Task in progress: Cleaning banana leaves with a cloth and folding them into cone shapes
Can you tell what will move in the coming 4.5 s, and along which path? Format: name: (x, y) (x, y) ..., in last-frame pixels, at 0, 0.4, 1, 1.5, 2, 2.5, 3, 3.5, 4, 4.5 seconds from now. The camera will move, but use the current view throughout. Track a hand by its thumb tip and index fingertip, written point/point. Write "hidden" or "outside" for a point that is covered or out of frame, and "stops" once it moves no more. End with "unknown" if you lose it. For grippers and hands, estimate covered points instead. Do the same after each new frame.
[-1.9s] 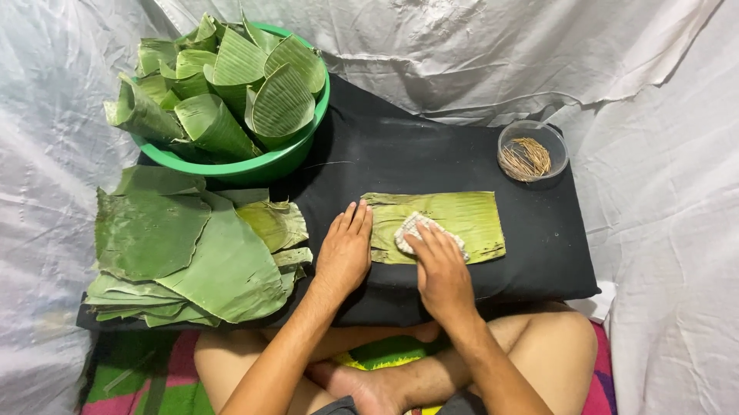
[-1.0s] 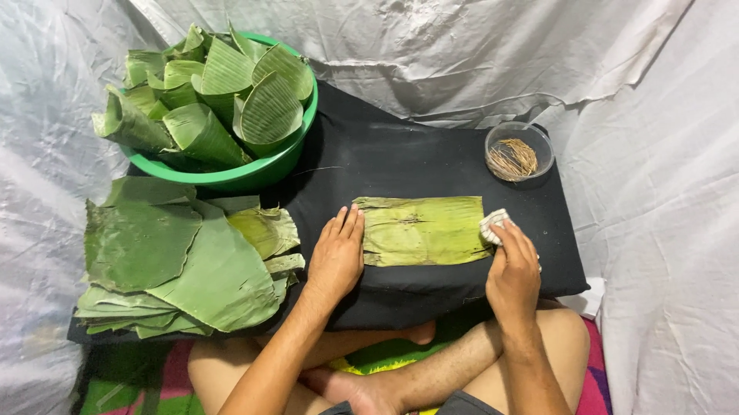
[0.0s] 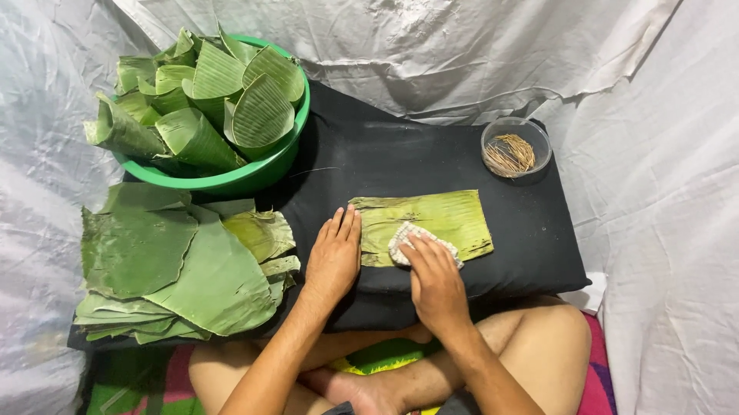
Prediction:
yellow-green banana leaf piece: (421, 227) (421, 230) (421, 231) (422, 230) (422, 230) (422, 230) (426, 227) (428, 224) (447, 157) (444, 206)
white checkered cloth: (421, 246) (462, 246) (477, 228) (385, 256) (447, 250) (497, 245) (551, 246) stops
left hand: (356, 244)/(357, 213) (356, 243)/(357, 213) (357, 239)/(358, 212) (356, 247)/(351, 212) (352, 247)/(352, 212) (352, 245)/(352, 211) (357, 242)/(357, 212) (359, 231)/(363, 210) (446, 246)/(424, 228) (374, 244)/(385, 225)
right hand: (416, 267)/(399, 247) (457, 263)/(440, 242) (478, 247)/(458, 224) (386, 280)/(369, 258) (446, 274)/(428, 250) (492, 264)/(477, 242) (484, 230)/(486, 211) (484, 208)/(482, 198) (446, 231)/(461, 213) (441, 226)/(452, 209)

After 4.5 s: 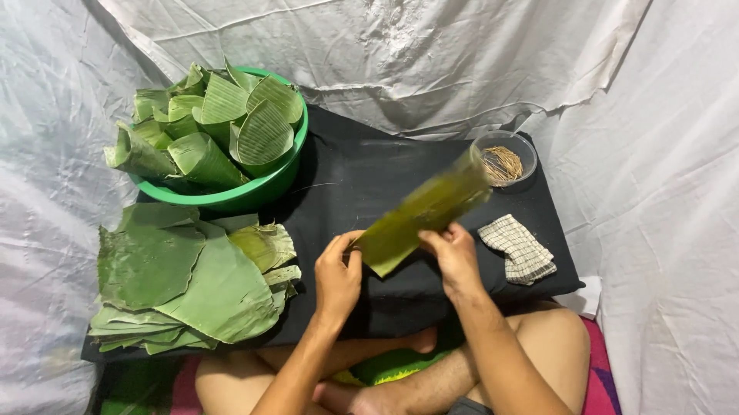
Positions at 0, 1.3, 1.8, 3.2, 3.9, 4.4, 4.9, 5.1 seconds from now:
yellow-green banana leaf piece: (423, 216) (413, 245) stops
white checkered cloth: (517, 249) (500, 240) (419, 207) (415, 216) (424, 234) (485, 230) (377, 245) (377, 248)
left hand: (356, 252)/(366, 233) (351, 267)/(362, 250) (356, 260)/(352, 254) (344, 256)/(344, 238) stops
right hand: (422, 235)/(433, 219) (492, 250)/(492, 232) (418, 218)/(414, 208) (424, 236)/(404, 217) (424, 256)/(407, 236) (486, 246)/(472, 227) (383, 264)/(358, 250) (379, 268)/(358, 253)

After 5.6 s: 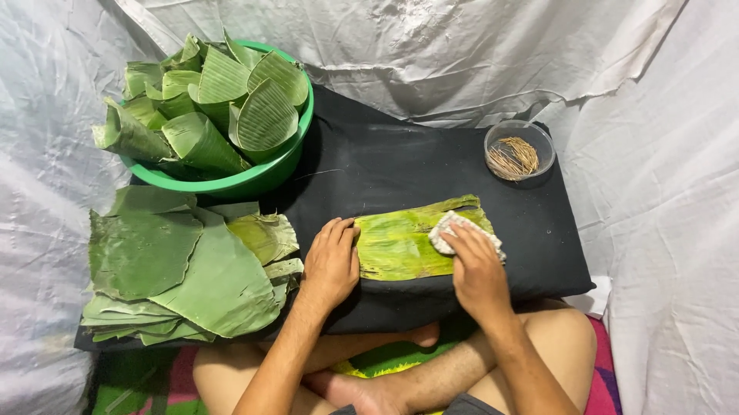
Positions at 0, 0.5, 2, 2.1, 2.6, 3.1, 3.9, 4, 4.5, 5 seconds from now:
white checkered cloth: (462, 236) (511, 228) (509, 245) (505, 241) (394, 283) (452, 265) (549, 244) (550, 243) (568, 251) (568, 251)
left hand: (354, 249)/(357, 231) (354, 247)/(357, 231) (356, 246)/(359, 231) (357, 247)/(360, 232) (357, 248)/(358, 233) (356, 246)/(356, 231) (358, 246)/(361, 230) (358, 246)/(361, 231) (365, 229)/(361, 212) (367, 238)/(363, 231)
right hand: (461, 255)/(441, 235) (511, 245)/(494, 220) (503, 257)/(488, 234) (500, 256)/(482, 232) (392, 300)/(371, 281) (448, 283)/(429, 260) (536, 252)/(523, 232) (528, 251)/(523, 231) (478, 204)/(480, 192) (472, 217)/(469, 210)

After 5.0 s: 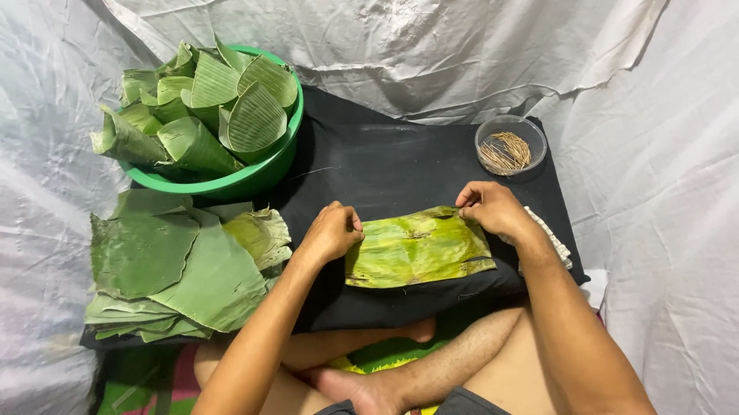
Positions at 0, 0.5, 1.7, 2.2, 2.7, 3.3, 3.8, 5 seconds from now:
white checkered cloth: (550, 240) (550, 240) (550, 240) (522, 244) (508, 231) (357, 238) (408, 231) (518, 233)
left hand: (358, 239)/(355, 233) (361, 240)/(357, 224) (358, 272)/(366, 261) (349, 254)/(348, 233) (349, 255)/(347, 235) (348, 254)/(342, 240) stops
right hand: (462, 218)/(459, 211) (466, 210)/(459, 202) (495, 254)/(487, 251) (510, 254)/(511, 229) (517, 238)/(512, 221) (354, 245)/(342, 228) (404, 247)/(395, 226) (504, 239)/(513, 214)

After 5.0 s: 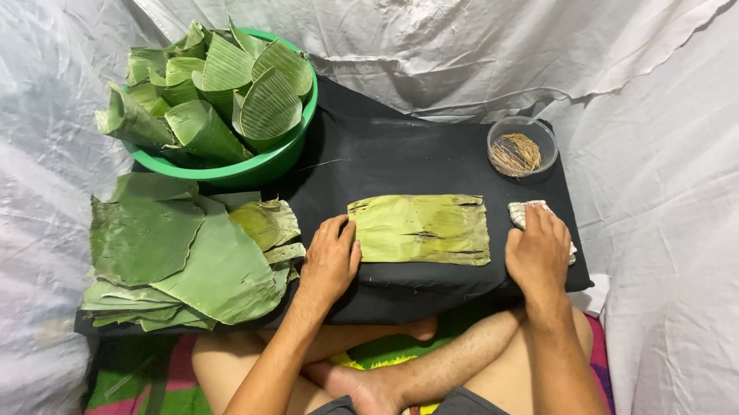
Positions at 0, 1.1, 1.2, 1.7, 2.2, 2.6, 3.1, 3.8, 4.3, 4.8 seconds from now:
yellow-green banana leaf piece: (419, 229) (413, 232) (408, 240) (392, 230) (394, 235) (389, 229) (394, 225) (409, 221) (409, 194) (431, 203)
left hand: (357, 241)/(353, 222) (376, 257)/(362, 237) (373, 240)/(357, 213) (374, 218)/(372, 185) (373, 216)/(394, 184) (363, 206)/(377, 188) (372, 201)/(379, 185) (375, 204)/(385, 187) (382, 218)/(383, 202) (422, 244)/(409, 220)
right hand: (517, 232)/(527, 207) (392, 194)/(384, 193) (401, 191)/(394, 186) (432, 195)/(434, 186) (408, 185)/(414, 190) (409, 202)/(408, 192) (417, 210)/(414, 210) (432, 216)/(429, 194) (434, 211)/(440, 180) (423, 219)/(443, 185)

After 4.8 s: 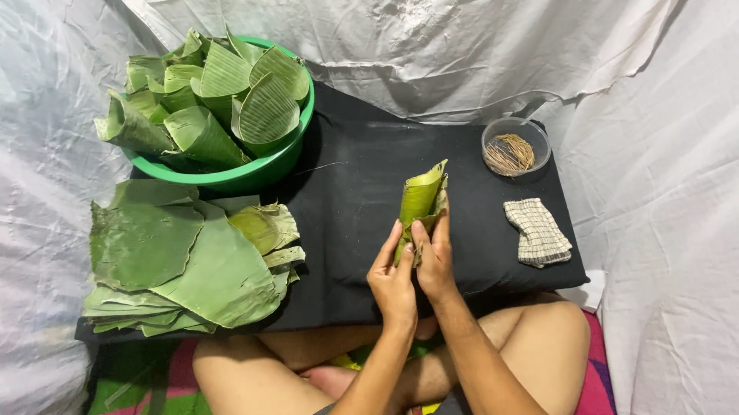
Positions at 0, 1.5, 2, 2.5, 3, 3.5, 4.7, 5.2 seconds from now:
yellow-green banana leaf piece: (420, 207) (391, 226) (392, 224) (393, 226) (401, 226) (426, 214) (462, 173) (463, 174)
left hand: (413, 248)/(399, 225) (393, 224)/(396, 211) (403, 231)/(404, 212) (413, 233)/(404, 213) (417, 233)/(412, 212) (433, 226)/(440, 225) (474, 187)/(481, 178) (476, 188)/(481, 178)
right hand: (412, 223)/(431, 190) (409, 219)/(404, 204) (426, 220)/(417, 208) (421, 235)/(407, 216) (437, 224)/(433, 212) (461, 223)/(460, 209) (494, 154)/(488, 155) (505, 154)/(500, 146)

